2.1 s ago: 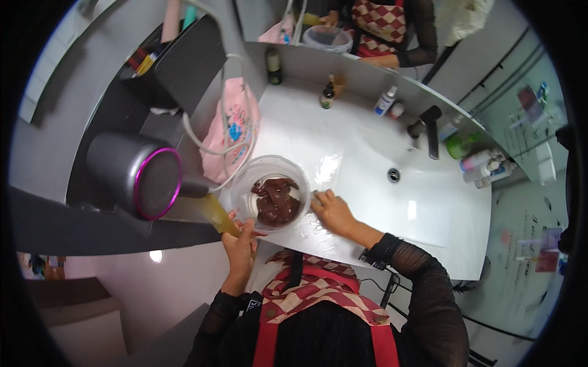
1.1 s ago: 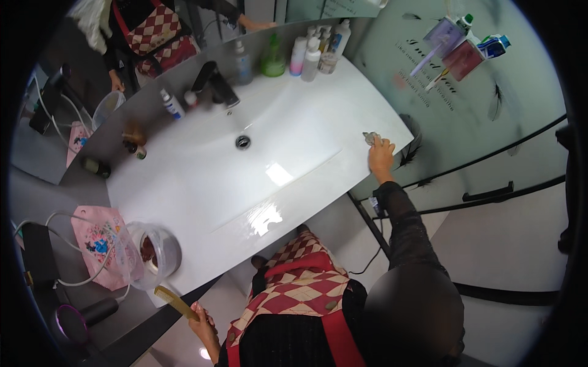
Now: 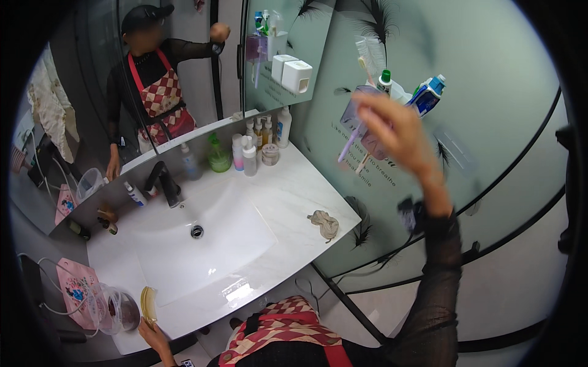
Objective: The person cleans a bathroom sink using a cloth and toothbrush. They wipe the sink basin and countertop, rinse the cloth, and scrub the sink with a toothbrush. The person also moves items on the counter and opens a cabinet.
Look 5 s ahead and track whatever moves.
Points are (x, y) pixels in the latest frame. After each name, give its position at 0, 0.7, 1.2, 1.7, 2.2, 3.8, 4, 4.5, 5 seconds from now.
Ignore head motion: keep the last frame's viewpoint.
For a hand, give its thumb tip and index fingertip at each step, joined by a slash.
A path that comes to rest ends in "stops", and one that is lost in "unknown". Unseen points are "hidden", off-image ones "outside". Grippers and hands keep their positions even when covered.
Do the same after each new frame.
pink toothbrush: (367, 70) (376, 70) (377, 58) (210, 84) (182, 290) (464, 96) (441, 79) hidden hidden
blue toothpaste tube: (426, 95) (426, 95) (426, 95) (426, 95) (426, 95) (426, 95) (424, 98) (437, 89) (255, 187)
left hand: (155, 326)/(141, 317) (157, 322)/(145, 312) (159, 321)/(145, 312) (162, 315)/(147, 304) (180, 290)/(187, 285) (189, 259)/(187, 249) (208, 257)/(208, 246) (204, 275)/(204, 267) (202, 262)/(193, 238)
right hand: (364, 121)/(356, 104) (378, 62)/(375, 58) (378, 38)/(373, 33) (273, 36)/(253, 9) (161, 266)/(163, 256) (438, 104)/(451, 105) (428, 98)/(444, 97) (446, 78)/(447, 80) (268, 169)/(278, 152)

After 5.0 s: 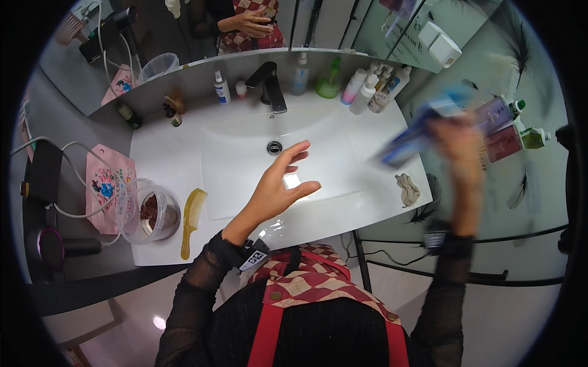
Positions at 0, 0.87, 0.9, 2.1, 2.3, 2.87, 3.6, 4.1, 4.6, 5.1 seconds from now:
pink toothbrush: hidden (340, 145) (340, 145) (320, 179) (323, 181) (368, 166) (373, 167) (357, 169) (356, 164) (362, 167)
blue toothpaste tube: (418, 133) (309, 206) (310, 206) (276, 200) (275, 203) (263, 208) (267, 216) (244, 225) (230, 230) (219, 231)
left hand: (315, 185)/(308, 155) (323, 187)/(324, 198) (324, 186)/(325, 196) (293, 179)/(292, 182) (290, 180)/(290, 185) (268, 183)/(271, 188) (268, 193)/(272, 196) (242, 205)/(244, 207) (226, 212)/(229, 212) (214, 220)/(216, 220)
right hand: (442, 125)/(446, 114) (333, 164)/(327, 174) (333, 163)/(327, 174) (332, 187)/(328, 184) (336, 189)/(331, 185) (379, 186)/(376, 172) (384, 187)/(382, 175) (369, 181)/(366, 169) (374, 173)/(364, 163) (381, 173)/(369, 165)

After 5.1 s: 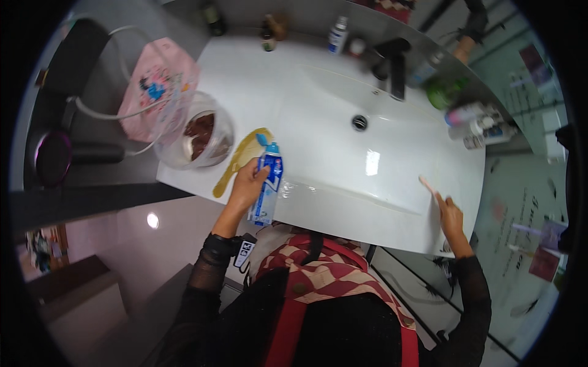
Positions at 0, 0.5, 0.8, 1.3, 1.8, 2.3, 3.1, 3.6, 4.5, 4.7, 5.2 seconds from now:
pink toothbrush: (430, 189) (404, 173) (341, 93) (317, 52) (314, 66) (310, 63) (281, 79) (265, 69) (263, 110) (250, 97) (261, 106)
blue toothpaste tube: (268, 183) (259, 143) (259, 141) (246, 154) stops
left hand: (268, 169)/(270, 169) (261, 135)/(257, 131) (258, 142)/(247, 123) (271, 189)/(272, 174) (281, 194)/(281, 190) (281, 192)/(281, 188) stops
right hand: (443, 206)/(437, 192) (417, 186)/(413, 174) (358, 109)/(352, 97) (329, 78)/(321, 62) (328, 82)/(321, 68) (321, 91)/(313, 73) (307, 92)/(294, 77) (288, 85)/(275, 72) (291, 117)/(268, 103) (287, 113)/(265, 99) (293, 116)/(270, 103)

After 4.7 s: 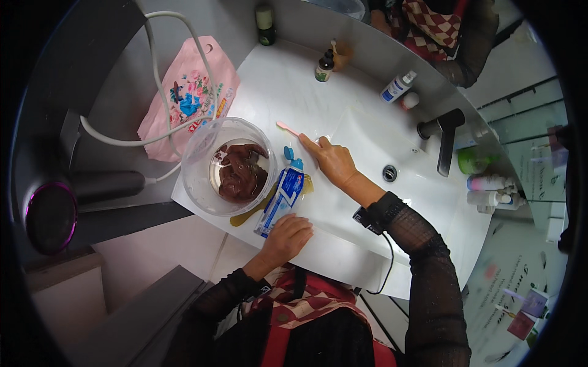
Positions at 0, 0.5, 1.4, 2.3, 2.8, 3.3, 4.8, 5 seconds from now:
clear plastic tub with dark red contents: (231, 168) (231, 168) (228, 168) (212, 174) stops
pink toothbrush: (292, 132) (301, 143) (273, 130) (296, 128) (315, 127) (297, 136) (356, 100) (359, 97)
left hand: (310, 235)/(310, 231) (310, 237)/(312, 233) (201, 197)/(192, 178) (284, 241)/(270, 212) (290, 224)/(276, 196) (282, 224)/(271, 199) (277, 222)/(267, 198) (277, 222)/(268, 198)
right hand: (327, 158)/(308, 138) (332, 161)/(311, 143) (300, 133)/(279, 124) (316, 136)/(303, 128) (337, 145)/(322, 132) (324, 153)/(309, 138) (371, 118)/(367, 103) (364, 119)/(359, 103)

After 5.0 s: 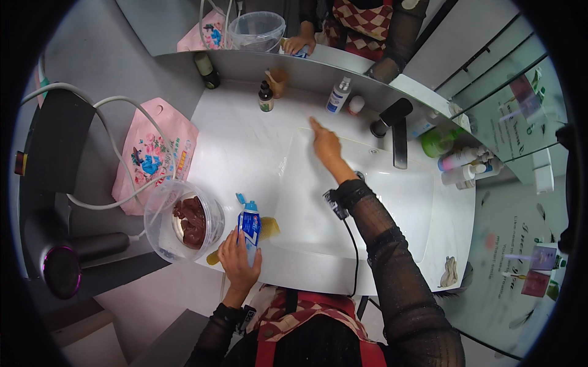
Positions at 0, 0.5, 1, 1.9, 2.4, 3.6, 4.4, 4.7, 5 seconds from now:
pink toothbrush: (308, 116) (290, 137) (307, 137) (292, 137) (304, 124) (349, 137) (326, 127) (343, 115) (347, 126)
blue toothpaste tube: (249, 229) (249, 229) (249, 229) (249, 229) (249, 230) (234, 173) stops
white spray bottle with blue label: (338, 95) (338, 95) (338, 95) (338, 95) (338, 95) (338, 95) (295, 141) (264, 208) (271, 235)
right hand: (317, 136)/(309, 121) (308, 156)/(299, 141) (318, 153)/(312, 136) (313, 151)/(306, 140) (315, 144)/(309, 129) (357, 149)/(353, 139) (340, 150)/(334, 132) (350, 135)/(348, 121) (352, 140)/(350, 126)

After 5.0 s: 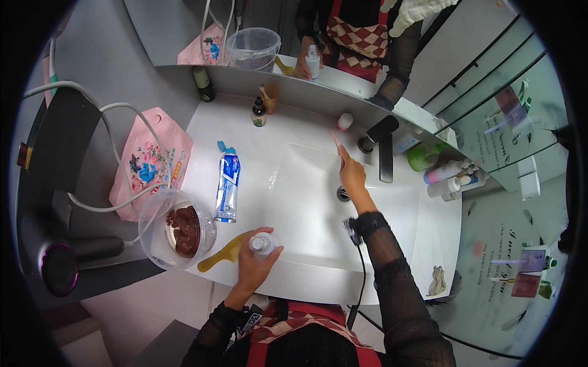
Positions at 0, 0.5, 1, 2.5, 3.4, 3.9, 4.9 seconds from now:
pink toothbrush: (336, 142) (314, 125) (281, 147) (260, 147) (351, 157) (334, 161) (336, 164)
white spray bottle with blue label: (263, 245) (253, 253) (247, 255) (244, 269) (258, 260) (263, 261) (284, 263)
left hand: (279, 251)/(268, 232) (270, 257)/(259, 238) (268, 259)/(255, 242) (262, 272)/(251, 255) (274, 265)/(265, 247) (280, 264)/(270, 245) (299, 266)/(287, 247)
right hand: (340, 155)/(339, 142) (317, 141)/(312, 128) (299, 162)/(291, 148) (271, 167)/(263, 149) (353, 181)/(355, 160) (352, 184)/(344, 167) (356, 174)/(352, 161)

